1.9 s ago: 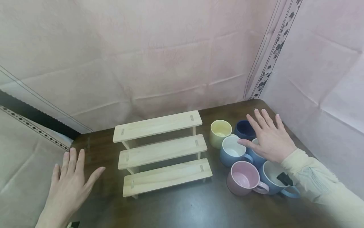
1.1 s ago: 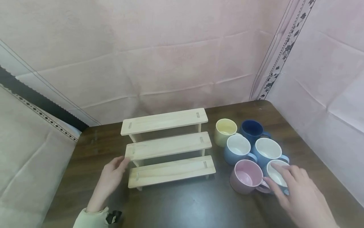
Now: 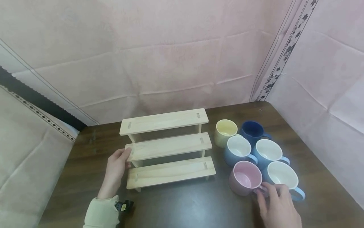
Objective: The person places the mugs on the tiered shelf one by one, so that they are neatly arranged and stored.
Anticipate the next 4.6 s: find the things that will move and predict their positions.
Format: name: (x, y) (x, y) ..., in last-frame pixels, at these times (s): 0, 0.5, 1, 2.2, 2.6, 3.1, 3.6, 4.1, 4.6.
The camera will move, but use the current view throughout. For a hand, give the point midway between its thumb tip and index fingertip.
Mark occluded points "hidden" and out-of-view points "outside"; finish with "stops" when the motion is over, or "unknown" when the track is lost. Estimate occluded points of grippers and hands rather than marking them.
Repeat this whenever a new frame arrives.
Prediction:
pink mug: (246, 178) (242, 177) (242, 177) (206, 142) (185, 126) (167, 113) (155, 109) (149, 109) (147, 110)
right hand: (258, 190) (256, 194) (257, 195) (227, 152) (204, 132) (183, 117) (171, 112) (164, 113) (161, 114)

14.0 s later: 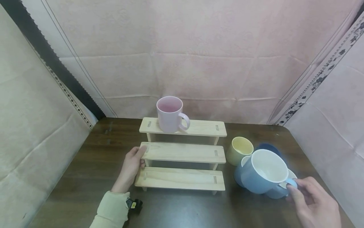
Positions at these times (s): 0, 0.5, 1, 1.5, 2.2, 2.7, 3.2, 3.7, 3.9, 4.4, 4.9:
light blue mug with white interior: (264, 172) (257, 159) (247, 147) (240, 140) (231, 130) (228, 126) (221, 123) (216, 121) (215, 120) (211, 117) (208, 116)
right hand: (287, 186) (278, 172) (268, 158) (259, 148) (249, 139) (244, 134) (237, 130) (231, 128) (229, 127) (225, 124) (222, 123)

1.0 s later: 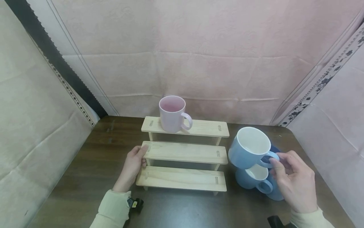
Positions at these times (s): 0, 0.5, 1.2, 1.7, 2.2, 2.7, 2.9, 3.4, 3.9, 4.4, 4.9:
light blue mug with white interior: (249, 148) (242, 140) (234, 130) (231, 127) (224, 124) (219, 121) (217, 120) (213, 118) (211, 116) stops
right hand: (271, 159) (262, 150) (252, 140) (247, 135) (240, 131) (234, 129) (232, 127) (228, 125) (224, 123) stops

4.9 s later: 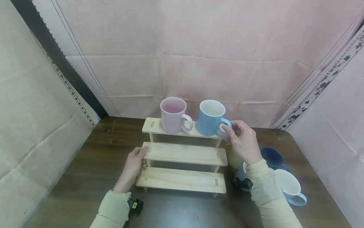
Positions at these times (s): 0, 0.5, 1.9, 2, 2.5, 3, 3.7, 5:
light blue mug with white interior: (241, 175) (241, 175) (241, 175) (241, 175) (241, 175) (253, 177) (253, 179) (250, 177)
right hand: (223, 126) (235, 135) (270, 177) (270, 178) (268, 181) (263, 183) (262, 188) (262, 194)

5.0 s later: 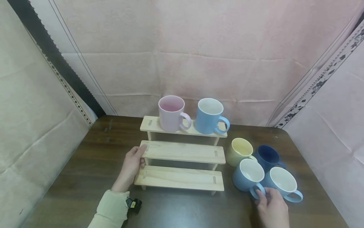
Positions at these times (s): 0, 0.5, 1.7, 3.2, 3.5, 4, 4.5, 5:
light blue mug with white interior: (249, 175) (248, 175) (249, 168) (194, 147) (185, 143) (176, 143) (171, 143) (169, 144)
right hand: (259, 192) (260, 191) (265, 185) (209, 156) (201, 153) (192, 152) (186, 152) (183, 153)

